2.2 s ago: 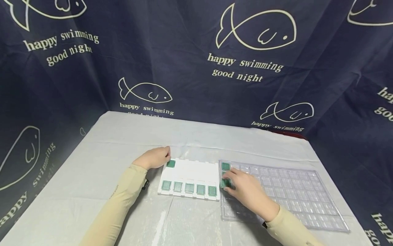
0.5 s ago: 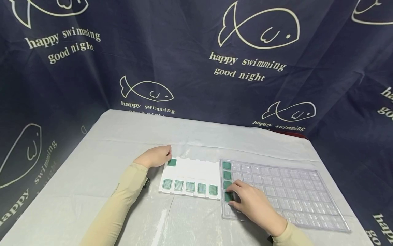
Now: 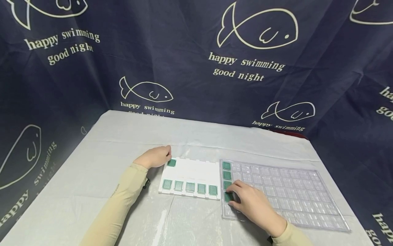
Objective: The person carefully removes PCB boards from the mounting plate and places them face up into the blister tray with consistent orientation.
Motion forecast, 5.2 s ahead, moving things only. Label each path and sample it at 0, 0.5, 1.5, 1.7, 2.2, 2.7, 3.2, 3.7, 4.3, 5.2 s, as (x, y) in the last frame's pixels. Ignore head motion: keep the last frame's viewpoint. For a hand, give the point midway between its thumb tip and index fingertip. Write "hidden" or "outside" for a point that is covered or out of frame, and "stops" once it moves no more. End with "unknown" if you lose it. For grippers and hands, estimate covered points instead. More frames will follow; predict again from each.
right hand: (232, 199) (232, 200) (213, 187) (208, 182) (193, 169) (178, 166) (177, 167) (176, 166) (173, 165) (175, 162)

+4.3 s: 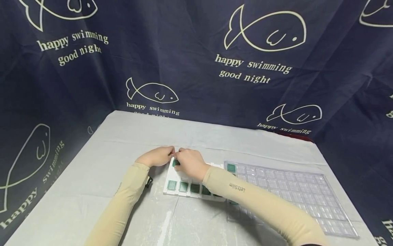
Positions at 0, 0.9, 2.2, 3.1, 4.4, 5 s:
small green PCB board: (176, 163) (176, 162) (183, 164) (199, 172) (234, 207) (235, 211)
right hand: (178, 166) (180, 163) (185, 165) (202, 174) (237, 209) (238, 212)

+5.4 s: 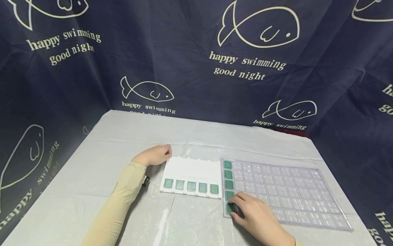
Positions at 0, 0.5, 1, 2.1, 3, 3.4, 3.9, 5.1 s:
small green PCB board: (214, 189) (214, 189) (214, 189) (214, 189) (214, 189) (214, 189) (214, 188) (222, 185)
right hand: (234, 209) (233, 209) (231, 206) (213, 191) (215, 191) (215, 191) (216, 190) (224, 186)

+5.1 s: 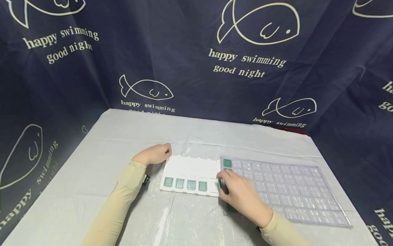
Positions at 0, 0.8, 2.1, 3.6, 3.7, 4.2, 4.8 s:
small green PCB board: (222, 183) (228, 175) (237, 163) stops
right hand: (224, 185) (232, 178) (240, 165) stops

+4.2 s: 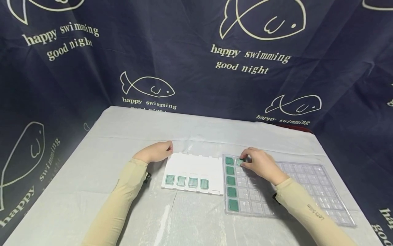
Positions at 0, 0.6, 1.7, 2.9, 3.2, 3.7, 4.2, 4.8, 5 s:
right hand: (245, 162) (243, 163) (233, 167) (207, 186) (207, 185) (207, 185) (207, 185) (210, 183) (211, 182)

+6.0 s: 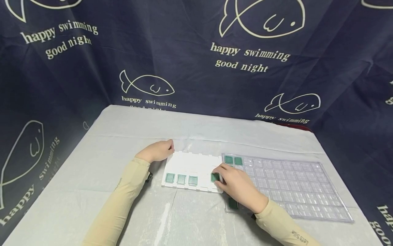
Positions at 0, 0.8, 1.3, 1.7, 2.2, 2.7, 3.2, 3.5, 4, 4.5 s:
small green PCB board: (215, 177) (215, 177) (215, 176) (215, 176) (216, 176) (215, 176) (216, 176) (216, 177) (215, 177) (223, 174)
right hand: (217, 179) (218, 178) (217, 178) (218, 178) (219, 178) (219, 179) (219, 178) (220, 178) (220, 179) (228, 176)

